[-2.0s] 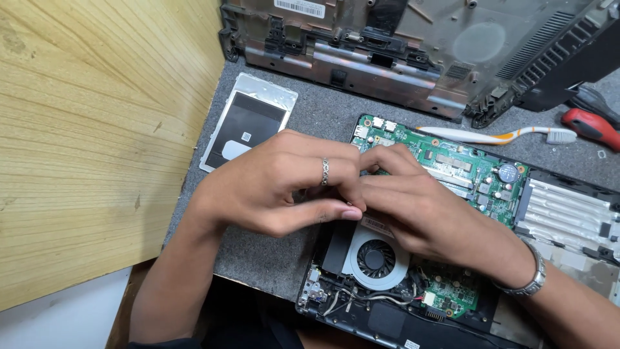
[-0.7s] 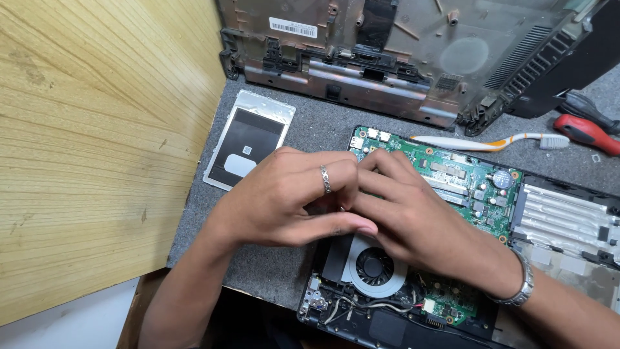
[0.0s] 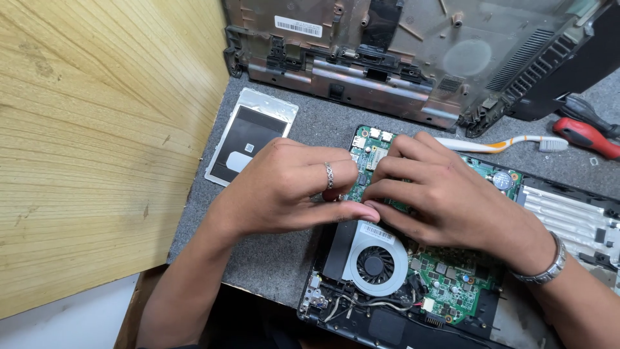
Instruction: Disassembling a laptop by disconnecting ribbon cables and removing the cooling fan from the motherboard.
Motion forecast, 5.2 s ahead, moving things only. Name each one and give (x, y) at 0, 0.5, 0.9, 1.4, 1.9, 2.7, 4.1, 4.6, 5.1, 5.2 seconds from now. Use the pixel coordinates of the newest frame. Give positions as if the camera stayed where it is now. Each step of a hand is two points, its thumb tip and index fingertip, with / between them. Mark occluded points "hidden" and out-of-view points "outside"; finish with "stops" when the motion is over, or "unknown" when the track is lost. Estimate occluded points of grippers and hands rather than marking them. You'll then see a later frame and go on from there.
cooling fan with copper heat pipe: (371, 252) (371, 252) (371, 252) (371, 252) (371, 252) (371, 252) (372, 254) (370, 258) (372, 264) (372, 267)
small red screwdriver: (335, 197) (332, 194) (323, 185) (318, 138) (291, 112) (283, 117) hidden hidden hidden hidden
left hand: (374, 214)/(327, 194) (368, 215)/(326, 193) (365, 199)/(319, 185) (329, 123)/(304, 132) (316, 105)/(301, 108) (302, 111)/(285, 116) (343, 132)/(312, 150) (339, 136)/(309, 153) (357, 213)/(325, 193) (351, 256)/(310, 232)
right hand: (365, 210)/(367, 199) (351, 227)/(358, 205) (353, 211)/(360, 194) (369, 182)/(367, 175) (372, 181)/(383, 176) outside (421, 242)/(427, 216) (428, 252)/(432, 233) (433, 263)/(437, 243) (431, 265)/(436, 242)

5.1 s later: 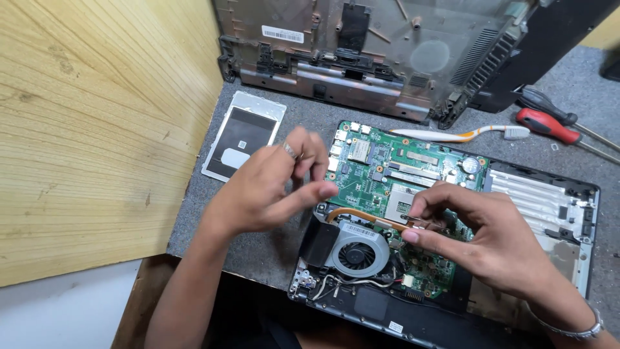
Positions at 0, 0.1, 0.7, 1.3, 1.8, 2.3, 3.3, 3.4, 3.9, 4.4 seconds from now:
cooling fan with copper heat pipe: (355, 242) (355, 244) (358, 241) (379, 206) (381, 205) (314, 176) (250, 156) (248, 156) (251, 162) (254, 160)
small red screwdriver: hidden hidden (291, 225) (302, 224) (306, 229) (241, 207) (206, 200) (205, 202) hidden hidden
left hand: (334, 189)/(307, 174) (331, 227)/(294, 208) (330, 232)/(291, 219) (346, 217)/(303, 220) (349, 219)/(307, 226) (278, 190)/(238, 205) (235, 179)/(205, 197) (236, 184)/(204, 198) (254, 209)/(200, 170) (267, 226)/(211, 189)
right hand: (408, 236)/(411, 219) (406, 239)/(410, 218) (409, 223)/(406, 200) (412, 230)/(400, 228) (413, 228)/(400, 222) (427, 191)/(405, 202) (427, 188)/(410, 201) stops

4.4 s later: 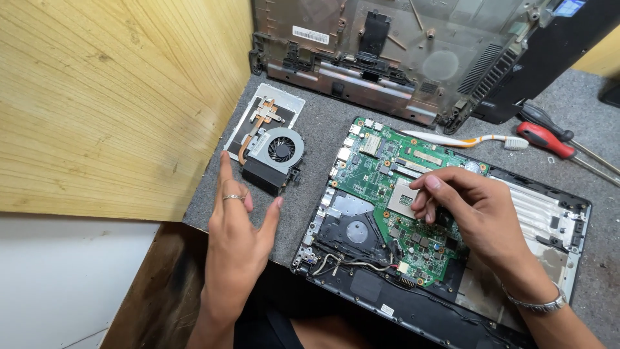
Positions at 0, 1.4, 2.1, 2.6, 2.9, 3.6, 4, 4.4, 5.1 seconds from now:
left hand: (279, 201)/(233, 161) (377, 143)/(369, 136) (395, 173)/(367, 178) (395, 172)/(367, 178) (395, 172)/(366, 178) (393, 173)/(366, 179) (392, 172)/(369, 177) (392, 173)/(366, 177) (385, 171)/(368, 177)
right hand: (428, 180)/(412, 191) (425, 196)/(423, 179) (405, 259)/(395, 245) (403, 258)/(411, 255) (406, 253)/(406, 248) (401, 259)/(399, 248) (403, 252)/(410, 251) (406, 258)/(416, 260) (402, 261)/(414, 262)

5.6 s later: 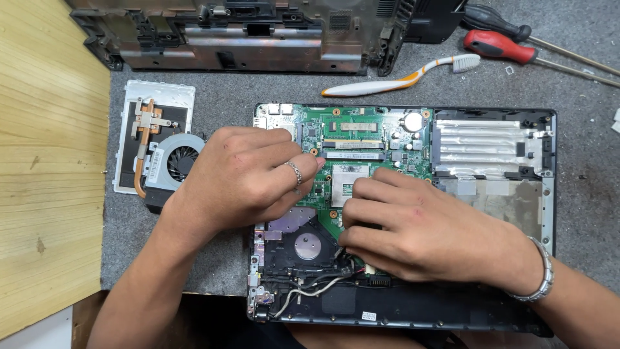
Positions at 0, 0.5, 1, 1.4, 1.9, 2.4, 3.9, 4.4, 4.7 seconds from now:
left hand: (316, 159)/(284, 177) (316, 158)/(288, 175) (313, 160)/(299, 170) (309, 159)/(299, 168) (316, 153)/(282, 176) (315, 154)/(283, 176) (327, 274)/(310, 258) (315, 267)/(314, 260) (318, 269)/(310, 261)
right hand: (340, 247)/(354, 239) (347, 253)/(372, 249) (343, 242)/(363, 255) (336, 233)/(335, 245) (374, 269)/(389, 261) (365, 275)/(390, 263) (363, 269)/(382, 257) (360, 266)/(379, 256) (359, 266)/(374, 256)

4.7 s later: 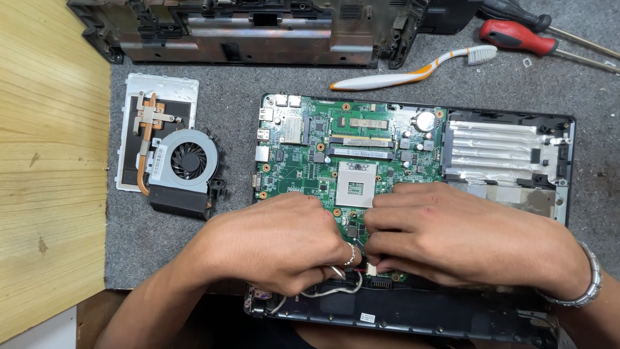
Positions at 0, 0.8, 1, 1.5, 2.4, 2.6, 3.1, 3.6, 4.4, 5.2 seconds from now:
small red screwdriver: (338, 271) (337, 270) (332, 268) (327, 267) (306, 240) (303, 239) (324, 263) (351, 271) (412, 288) (429, 295)
black and red cable with white plug: (359, 269) (361, 269) (356, 269) (352, 268) (331, 243) (327, 244) (349, 283) (363, 291) (391, 308) (391, 308)
grey braided display cable: (327, 292) (327, 292) (327, 292) (327, 292) (325, 296) (322, 308) (335, 314) stops
left hand: (326, 270)/(318, 261) (326, 269)/(318, 258) (327, 271)/(315, 258) (322, 269)/(311, 257) (314, 264)/(293, 247) (309, 264)/(283, 246) (323, 295)/(318, 276) (335, 319)/(324, 294) (398, 271)/(403, 280) (406, 287)/(413, 289)
right hand: (370, 268)/(384, 257) (371, 266)/(393, 257) (369, 270)/(390, 260) (367, 265)/(389, 256) (357, 275)/(356, 252) (359, 302)/(366, 288) (381, 321)/(407, 300) (388, 252)/(392, 236) (391, 186)/(414, 193) (388, 188)/(413, 194)

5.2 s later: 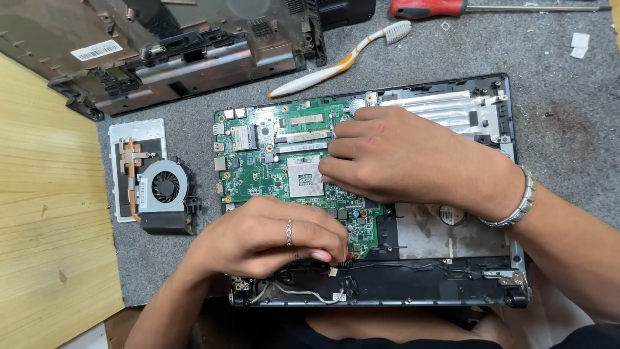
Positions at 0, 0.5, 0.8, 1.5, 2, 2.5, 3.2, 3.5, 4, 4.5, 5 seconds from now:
small red screwdriver: (347, 257) hidden hidden hidden hidden hidden hidden hidden hidden (338, 231) (340, 229)
open laptop chassis with green motherboard: (362, 197) (362, 197) (362, 197) (356, 175) (354, 172) stops
left hand: (319, 252)/(338, 255) (325, 262)/(341, 258) (316, 269)/(346, 266) (382, 259)/(348, 245) (388, 255)/(322, 242) (385, 255)/(332, 228) (362, 245)/(369, 206) (366, 257)/(340, 243) (365, 248)/(335, 232) (366, 237)/(324, 232) (364, 237)/(323, 230)
right hand: (328, 172)/(354, 173) (392, 143)/(405, 137) (393, 142)/(408, 136) (377, 109)/(406, 109) (361, 251)/(370, 225) (353, 239)/(369, 228) (370, 219)/(368, 229) (356, 245)/(365, 233) (352, 238)/(365, 226) (357, 232)/(360, 222) (363, 229)/(370, 216)

